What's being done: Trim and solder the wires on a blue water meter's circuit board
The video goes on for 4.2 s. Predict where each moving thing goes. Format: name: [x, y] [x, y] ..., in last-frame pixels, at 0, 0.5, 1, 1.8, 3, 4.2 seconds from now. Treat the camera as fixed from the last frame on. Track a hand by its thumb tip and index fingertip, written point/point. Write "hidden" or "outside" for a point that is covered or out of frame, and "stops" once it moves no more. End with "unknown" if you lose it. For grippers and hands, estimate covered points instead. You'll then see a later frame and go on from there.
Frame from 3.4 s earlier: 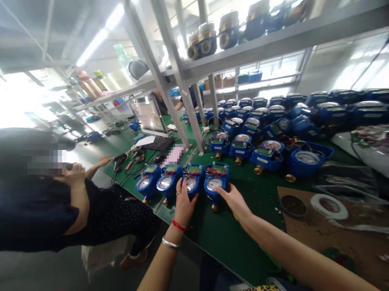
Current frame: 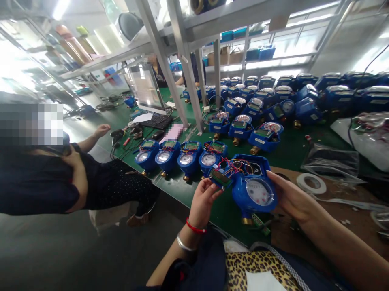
blue water meter: [252, 186] [249, 192] [240, 179] stops
wired circuit board with display: [220, 177] [217, 175] [216, 165] [244, 161] stops
left hand: [215, 184]/[214, 181] [218, 182]/[219, 177] [215, 172]/[207, 155] [244, 155]/[246, 156] stops
right hand: [264, 176]/[259, 178] [259, 179]/[254, 182] [251, 172]/[250, 174] [250, 171]/[247, 174] stops

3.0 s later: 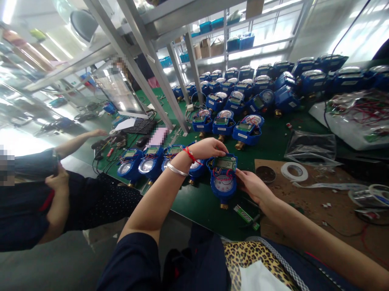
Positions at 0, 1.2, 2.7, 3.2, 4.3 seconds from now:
left hand: [224, 154]/[227, 154] [223, 153]/[226, 153] [219, 153]/[222, 152] [225, 156]/[228, 156] [198, 171]/[202, 163]

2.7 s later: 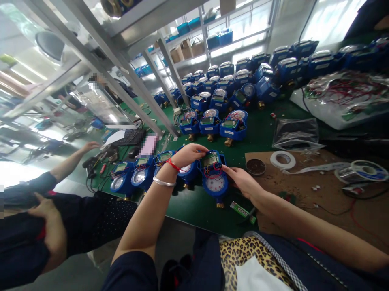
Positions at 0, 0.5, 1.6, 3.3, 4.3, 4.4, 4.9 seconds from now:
blue water meter: [214, 176] [216, 177] [214, 171] [213, 164] stops
blue water meter: [233, 124] [233, 124] [233, 124] [237, 126] [266, 193] [261, 191] [248, 223]
wired circuit board with display: [210, 160] [216, 164] [216, 156] [216, 149] stops
left hand: [206, 155]/[209, 153] [211, 156]/[215, 156] [186, 177]/[189, 168] [202, 219]/[207, 210] unknown
right hand: [221, 166]/[220, 172] [223, 168]/[220, 172] [219, 173]/[218, 172] [247, 122]/[244, 124] [293, 198]/[281, 198] [289, 203]/[277, 203] [260, 216]/[254, 223]

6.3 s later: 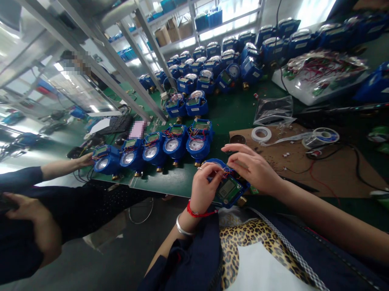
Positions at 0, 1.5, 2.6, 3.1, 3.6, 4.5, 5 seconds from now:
blue water meter: [226, 184] [227, 184] [224, 183] [224, 183] [225, 181] [226, 181] [211, 179]
small black-handled wire cutters: hidden [252, 170] [238, 173] [238, 173] [243, 171] [248, 164] [250, 168]
left hand: [222, 172]/[224, 174] [224, 169]/[224, 173] [224, 169]/[225, 172] [223, 170]/[225, 173] [224, 169]/[226, 177] [227, 170]/[227, 175] [237, 176]/[234, 171]
right hand: [232, 161]/[231, 164] [250, 175]/[251, 170] [241, 178]/[233, 173] [242, 178]/[232, 172] [250, 174]/[242, 166] [248, 171]/[241, 164] unknown

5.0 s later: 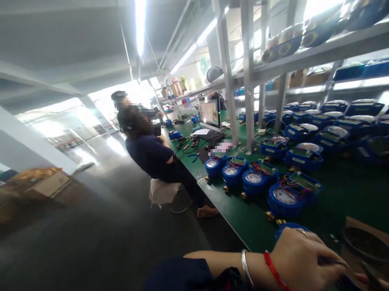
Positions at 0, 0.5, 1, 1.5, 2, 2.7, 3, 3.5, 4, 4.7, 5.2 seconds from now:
blue water meter: [298, 247] [330, 278] [358, 289] [350, 284] [345, 280] [350, 282] [355, 284] [357, 282] [363, 286] [349, 280] [349, 280]
left hand: [359, 285]/[350, 272] outside [366, 280]/[369, 286] [362, 276]/[365, 282] [361, 275]/[360, 284] [350, 265]/[355, 254] [344, 259]/[343, 261] [337, 255]/[335, 258] [339, 257]/[337, 258] [315, 242]/[319, 243] [361, 246]/[365, 239]

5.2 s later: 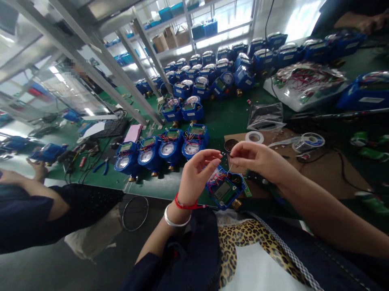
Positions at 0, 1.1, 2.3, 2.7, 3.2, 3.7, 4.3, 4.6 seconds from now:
left hand: [218, 162]/[220, 155] [224, 158]/[222, 161] [223, 159]/[221, 163] [223, 161]/[222, 163] [226, 166]/[226, 163] [227, 172]/[228, 157] [224, 173]/[226, 151] [222, 177]/[220, 159]
right hand: [232, 158]/[234, 157] [228, 171]/[228, 174] [227, 172]/[228, 175] [227, 172]/[227, 175] [227, 172]/[226, 175] [228, 172]/[228, 172] stops

